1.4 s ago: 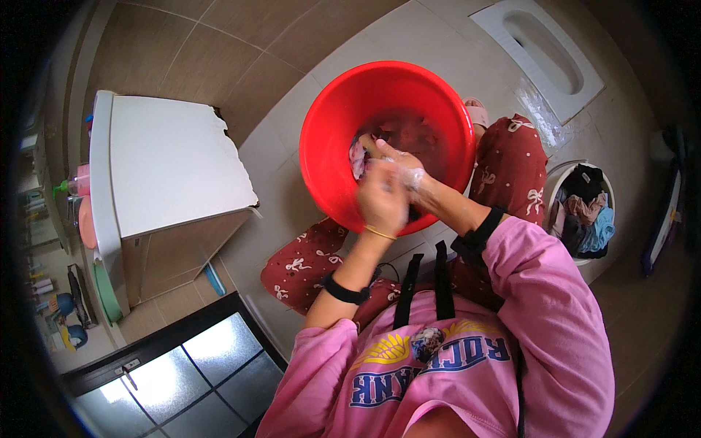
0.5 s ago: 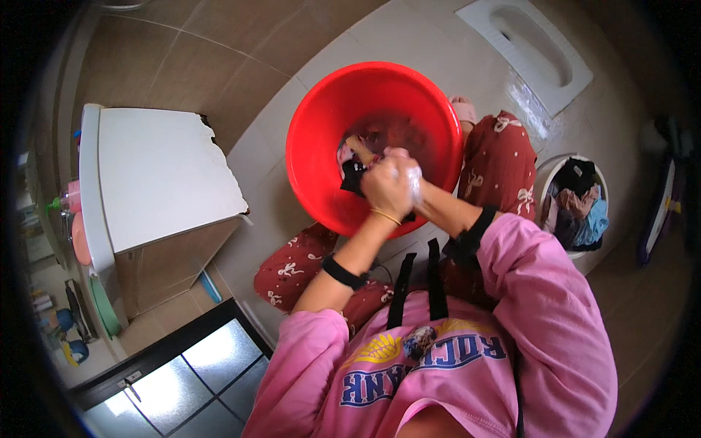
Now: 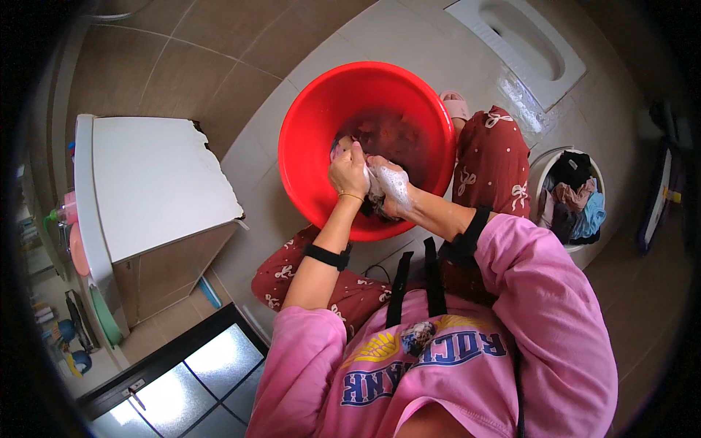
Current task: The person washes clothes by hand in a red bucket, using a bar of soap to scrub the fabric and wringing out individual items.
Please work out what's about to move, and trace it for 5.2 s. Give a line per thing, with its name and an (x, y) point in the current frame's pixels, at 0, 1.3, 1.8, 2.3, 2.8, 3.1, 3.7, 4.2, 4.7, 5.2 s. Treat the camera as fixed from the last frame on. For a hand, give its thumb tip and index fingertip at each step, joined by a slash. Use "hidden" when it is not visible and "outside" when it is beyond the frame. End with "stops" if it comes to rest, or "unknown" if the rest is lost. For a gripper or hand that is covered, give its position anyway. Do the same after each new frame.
black and white garment: (372, 197) (370, 192) (350, 190) (370, 205) (383, 195) (382, 192) (381, 187) (367, 185) (367, 191) (402, 215)
left hand: (366, 146)/(371, 163) (347, 157)/(351, 172) (304, 181)/(304, 175) (326, 162)/(328, 162) (356, 190)/(361, 184) (356, 184)/(359, 178) (344, 191)/(339, 189) (322, 175)/(324, 174) (339, 160)/(349, 175) (399, 148)/(392, 162)
right hand: (368, 156)/(363, 162) (364, 148)/(365, 160) (358, 156)/(359, 170) (354, 188)/(347, 197) (365, 166)/(354, 172) (364, 173)/(357, 181) (371, 169)/(369, 175) (368, 146)/(371, 149) (359, 157)/(361, 170) (378, 153)/(373, 156)

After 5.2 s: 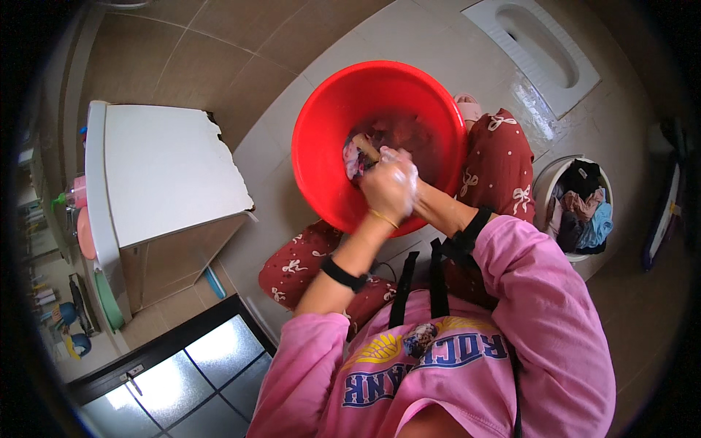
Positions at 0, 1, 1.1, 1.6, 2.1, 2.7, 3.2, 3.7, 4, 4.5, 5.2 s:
black and white garment: (403, 217) (382, 202) (394, 167) (400, 219) (379, 201) (378, 192) (352, 188) (388, 176) (370, 210) (369, 214) (398, 214)
left hand: (399, 152)/(393, 166) (371, 148)/(372, 171) (415, 165)/(408, 180) (391, 159)/(389, 175) (374, 154)/(372, 174) (338, 154)/(354, 176) (308, 162)/(326, 172) (398, 167)/(393, 177) (396, 151)/(385, 171) (356, 158)/(357, 178) (382, 159)/(381, 177)
right hand: (380, 156)/(375, 160) (370, 155)/(370, 167) (375, 157)/(376, 167) (374, 154)/(376, 165) (370, 160)/(365, 165) (366, 139)/(369, 155) (356, 172)/(355, 171) (377, 156)/(375, 167) (379, 151)/(379, 162) (352, 169)/(355, 179) (377, 155)/(375, 165)

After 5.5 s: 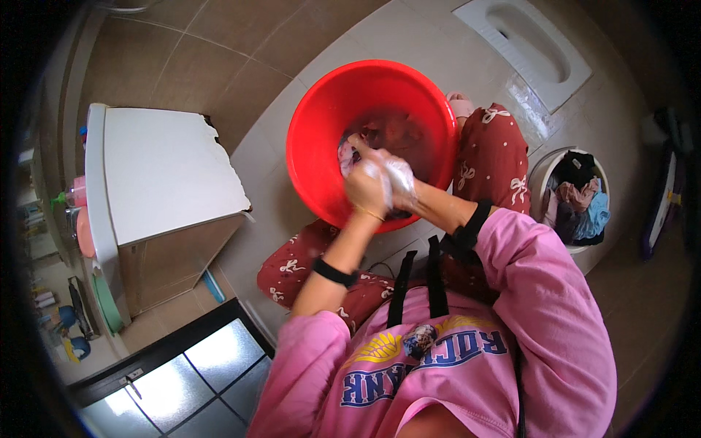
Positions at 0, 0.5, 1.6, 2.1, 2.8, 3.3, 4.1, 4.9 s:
black and white garment: (393, 205) (391, 204) (355, 193) (353, 187) (392, 161) (368, 186) (398, 153) (369, 176)
left hand: (379, 155)/(379, 175) (384, 154)/(379, 173) (336, 179)/(349, 172) (335, 198)/(328, 200) (407, 150)/(398, 159) (360, 141)/(359, 155) (418, 156)/(409, 167) (350, 151)/(350, 156)
right hand: (373, 151)/(374, 159) (373, 149)/(379, 161) (365, 192)/(366, 189) (370, 163)/(371, 158) (383, 132)/(379, 146) (365, 148)/(359, 154) (388, 136)/(387, 150) (359, 146)/(362, 155)

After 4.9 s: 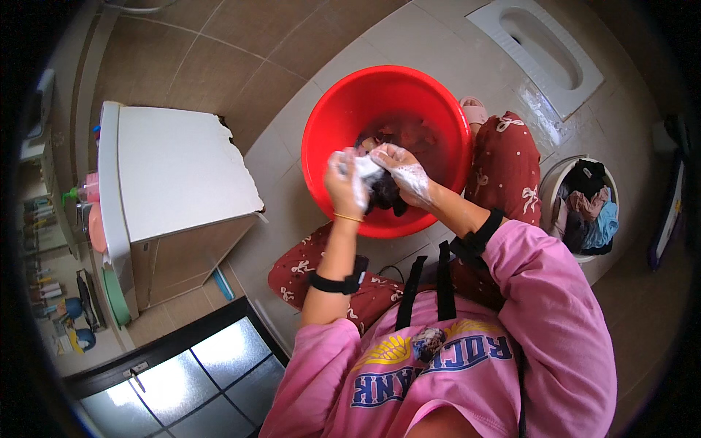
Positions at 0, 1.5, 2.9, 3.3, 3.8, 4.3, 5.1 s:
black and white garment: (379, 184) (385, 192) (364, 183) (372, 173) (414, 161) (381, 188) (365, 176)
left hand: (360, 159)/(360, 164) (389, 159)/(386, 169) (329, 202)/(322, 195) (342, 150)/(342, 148) (414, 144)/(407, 147) (364, 136)/(363, 148) (346, 184)/(336, 174)
right hand: (370, 154)/(372, 163) (371, 167)/(376, 172) (369, 165)/(377, 157) (378, 142)/(376, 149) (400, 146)/(392, 152) (380, 142)/(371, 155) (385, 167)/(386, 153)

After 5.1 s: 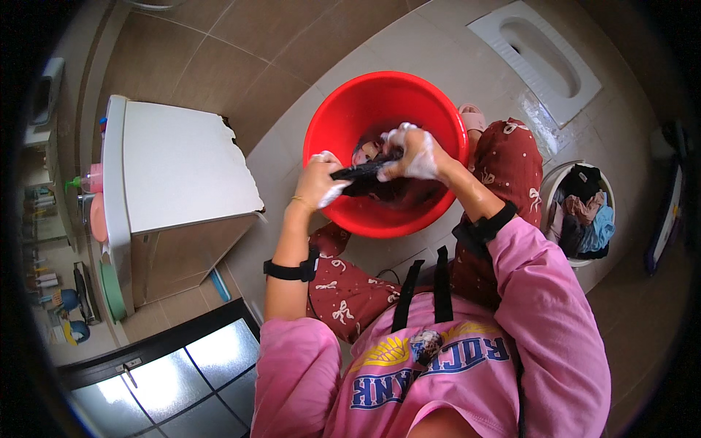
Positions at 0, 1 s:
black and white garment: (369, 175) (372, 200)
left hand: (350, 183)/(341, 173) (374, 155)/(370, 158)
right hand: (388, 166)/(390, 153) (373, 161)/(364, 165)

